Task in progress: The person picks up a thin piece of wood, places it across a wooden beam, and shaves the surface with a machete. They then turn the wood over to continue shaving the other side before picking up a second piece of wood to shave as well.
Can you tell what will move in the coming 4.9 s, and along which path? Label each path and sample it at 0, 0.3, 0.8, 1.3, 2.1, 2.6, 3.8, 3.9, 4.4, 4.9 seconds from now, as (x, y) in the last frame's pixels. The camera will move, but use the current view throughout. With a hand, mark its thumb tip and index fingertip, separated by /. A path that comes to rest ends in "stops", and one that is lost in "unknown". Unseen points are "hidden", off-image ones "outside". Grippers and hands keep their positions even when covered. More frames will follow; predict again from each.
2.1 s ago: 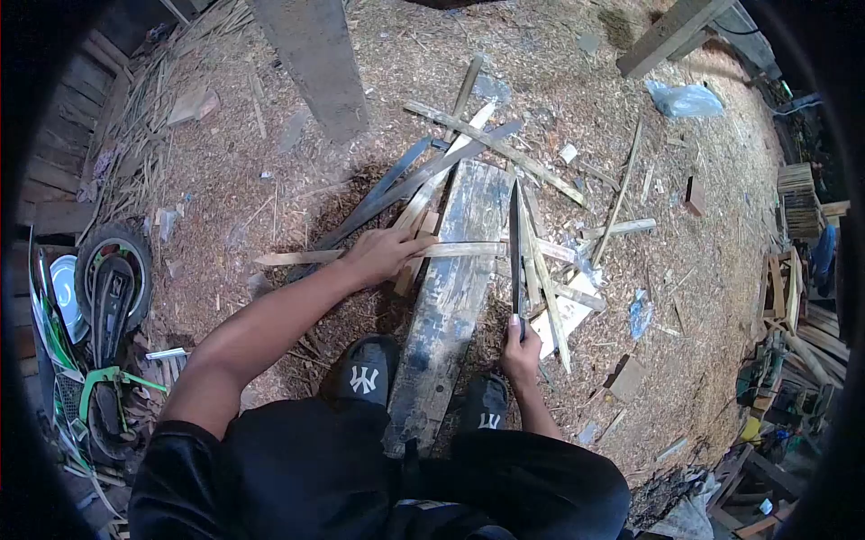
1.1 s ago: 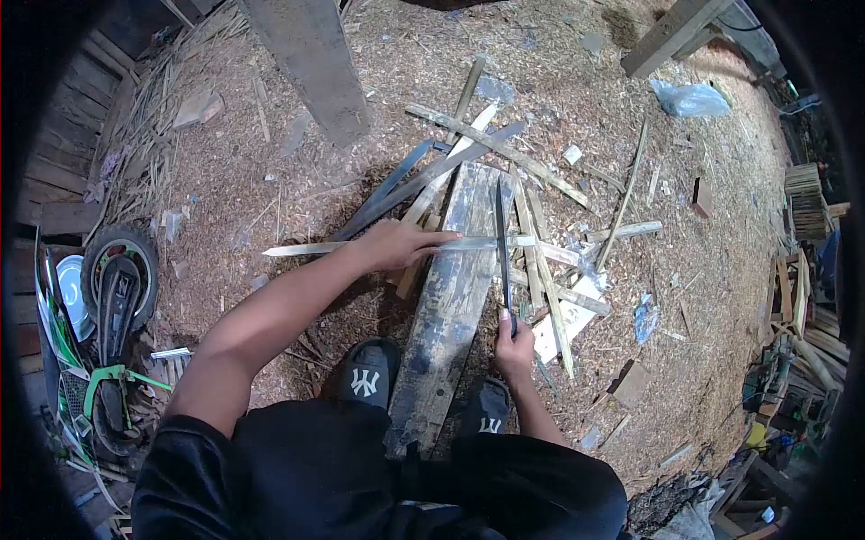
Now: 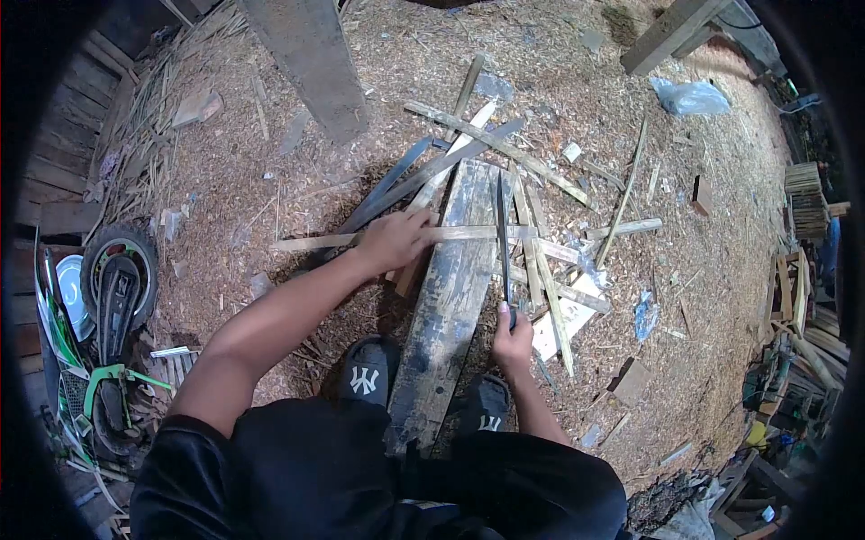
dark-bladed machete: (504, 254) (506, 254) (508, 250) (551, 218) (514, 240) (524, 228) (502, 249) (501, 236) (511, 237) (605, 245)
left hand: (432, 236)/(436, 220) (426, 242)/(413, 239) (430, 237)/(402, 250) (431, 232)/(401, 244) (432, 236)/(397, 250) (433, 237)/(396, 249) (433, 246)/(398, 258) (435, 238)/(400, 250) (430, 249)/(395, 257) (433, 248)/(398, 264)
right hand: (504, 306)/(501, 323) (508, 306)/(506, 322) (508, 302)/(508, 314) (522, 290)/(521, 297) (511, 284)/(513, 291) (516, 275)/(518, 284) (505, 283)/(510, 295) (512, 275)/(513, 285) (513, 281)/(506, 301) (585, 299)/(547, 307)

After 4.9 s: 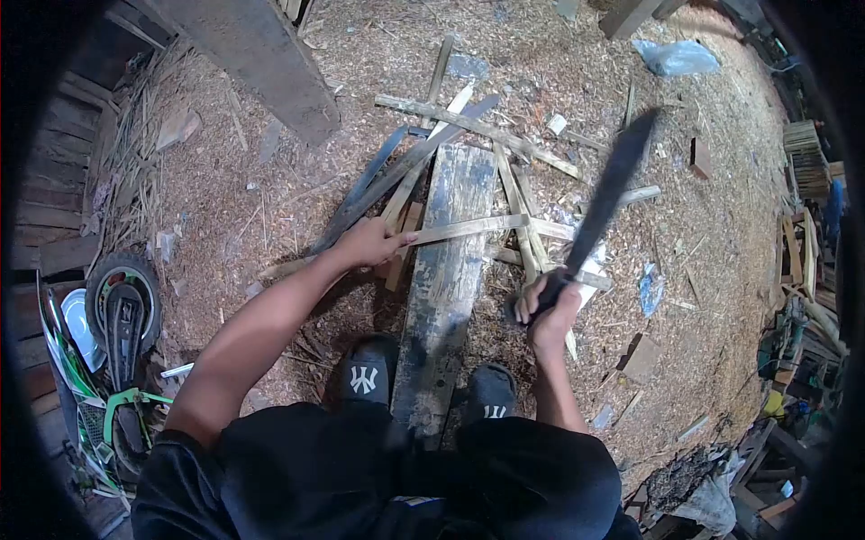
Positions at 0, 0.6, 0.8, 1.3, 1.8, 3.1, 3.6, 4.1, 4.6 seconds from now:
dark-bladed machete: (595, 220) (504, 236) (537, 215) (592, 208) (637, 222) (647, 220) (629, 237) (497, 236) (489, 244)
left hand: (416, 239)/(384, 259) (412, 238)/(379, 257) (414, 239)/(379, 258) (413, 239)/(379, 259) (414, 239)/(379, 259) (412, 238)/(379, 259) (412, 238)/(376, 259) (417, 246)/(383, 264) (402, 253)/(375, 279)
right hand: (577, 281)/(538, 291) (509, 272)/(502, 301) (543, 269)/(520, 300) (583, 269)/(543, 287) (614, 277)/(567, 278) (625, 276)/(576, 277) (554, 284)/(531, 292) (512, 284)/(512, 311) (500, 292)/(511, 298)

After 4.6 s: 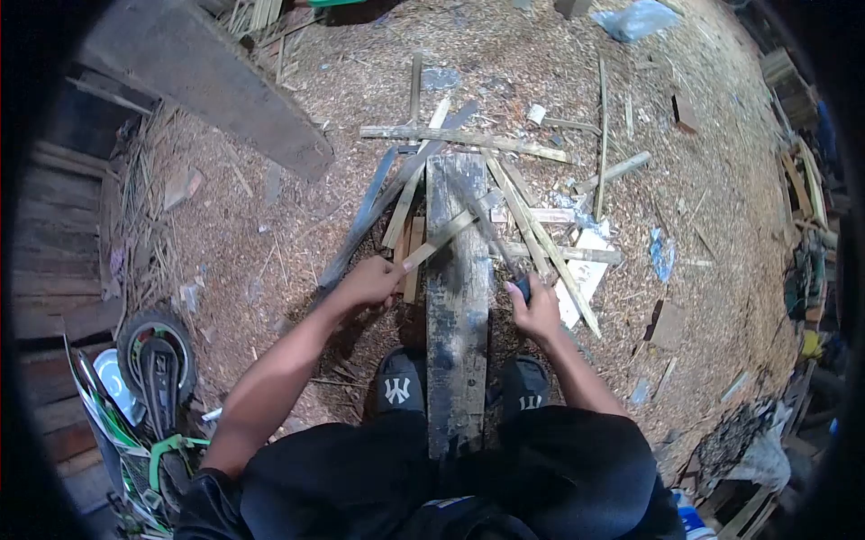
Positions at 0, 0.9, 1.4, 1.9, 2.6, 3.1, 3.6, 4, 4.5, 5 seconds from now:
dark-bladed machete: (492, 240) (427, 199) (426, 223) (469, 206) (413, 208) (482, 207) (532, 217) (500, 225) (489, 230) (550, 252)
thin wood strip with a pointed end: (399, 270) (405, 267) (406, 267) (410, 267) (412, 266) (417, 267) (399, 252) (393, 260) stops
left hand: (412, 265)/(392, 293) (414, 270)/(392, 290) (415, 267)/(391, 291) (417, 267)/(396, 290) (420, 266)/(398, 286) (426, 262)/(404, 282) (404, 252)/(395, 261) stops
right hand: (511, 284)/(523, 288) (484, 271)/(509, 264) (486, 283)/(505, 272) (496, 257)/(516, 260) (481, 280)/(503, 267) (504, 258)/(522, 262) (534, 268)/(531, 297) (510, 283)/(513, 305) (502, 285)/(506, 296) (511, 274)/(511, 276)

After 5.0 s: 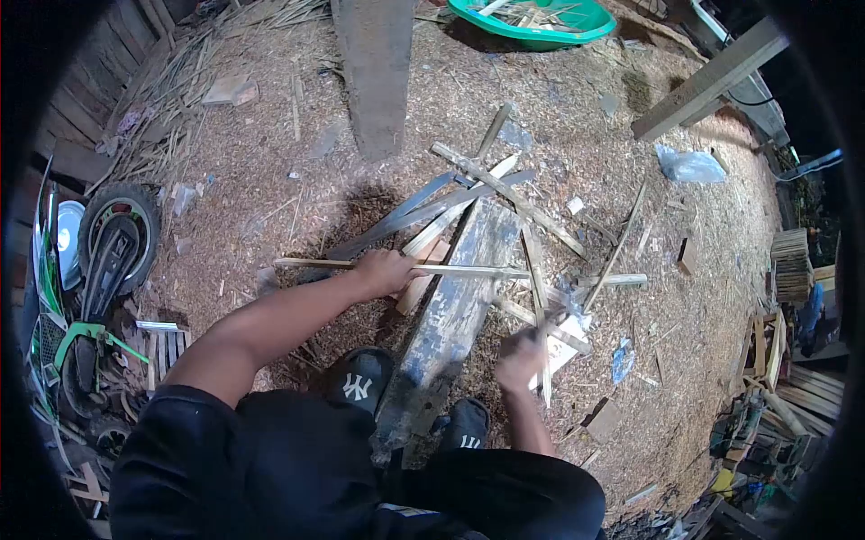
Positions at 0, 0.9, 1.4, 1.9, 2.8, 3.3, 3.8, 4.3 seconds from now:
dark-bladed machete: (551, 321) (507, 292) (499, 285) (506, 284) (502, 285) (506, 287) (506, 283) (513, 281)
right hand: (517, 326)/(509, 328) (517, 313)/(509, 345) (496, 329)/(492, 350) (507, 327)/(501, 351) (506, 328)/(496, 352) (498, 335)/(493, 352) (502, 333)/(499, 353) (512, 335)/(511, 343)

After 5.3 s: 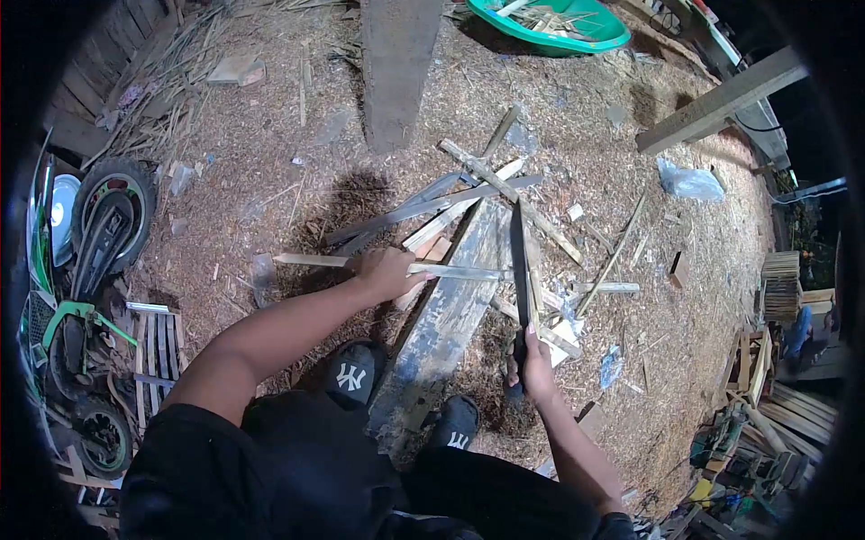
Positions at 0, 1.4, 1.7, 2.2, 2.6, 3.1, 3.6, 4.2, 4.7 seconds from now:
dark-bladed machete: (523, 294) (552, 267) (501, 280) (587, 286) (584, 274) (527, 297) (507, 286) stops
left hand: (428, 277)/(409, 266) (432, 284)/(396, 266) (435, 271)/(393, 272) (434, 270)/(397, 275) (435, 267)/(396, 265) (433, 268)/(393, 271) stops
right hand: (529, 326)/(512, 353) (542, 319)/(524, 330) (502, 321)/(493, 342) (541, 329)/(524, 330) (591, 302)/(560, 328) (540, 315)/(526, 347) (501, 321)/(492, 346) (505, 323)/(492, 348) (502, 330)/(496, 350)

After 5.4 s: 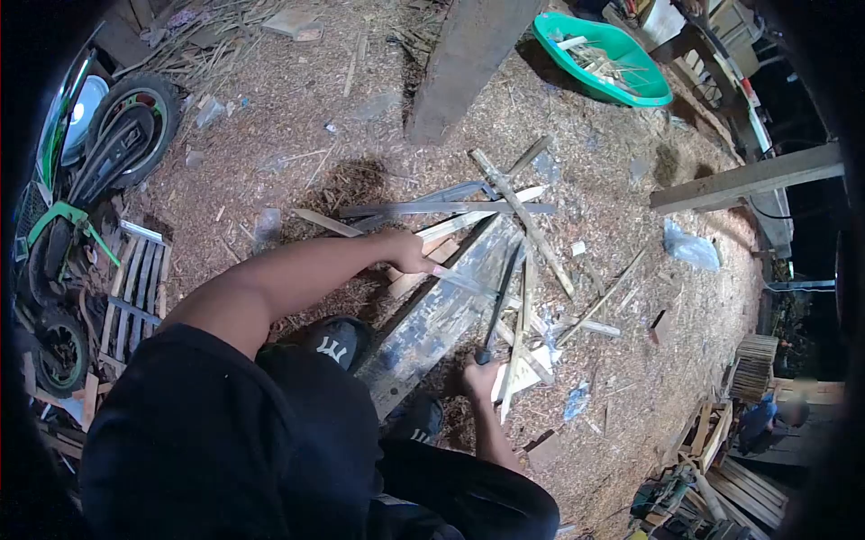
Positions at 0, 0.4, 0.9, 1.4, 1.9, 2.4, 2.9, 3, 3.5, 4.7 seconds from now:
dark-bladed machete: (499, 305) (639, 311) (526, 315) (501, 307) (501, 297) (514, 300) (505, 294) (499, 292) (513, 295) (510, 289)
left hand: (441, 271)/(402, 259) (440, 272)/(403, 260) (439, 272)/(401, 264) (441, 272)/(399, 266) (438, 272)/(400, 266) (429, 267)/(410, 267) (424, 272)/(412, 269) (426, 272)/(417, 267) (420, 269)/(414, 261) (412, 265)/(412, 261)
right hand: (487, 352)/(493, 346) (563, 354)/(568, 362) (497, 361)/(501, 366) (475, 356)/(476, 361) (477, 345)/(483, 347) (484, 340)/(482, 360) (490, 338)/(477, 349) (489, 338)/(476, 347) (496, 342)/(476, 347) (492, 329)/(474, 338)

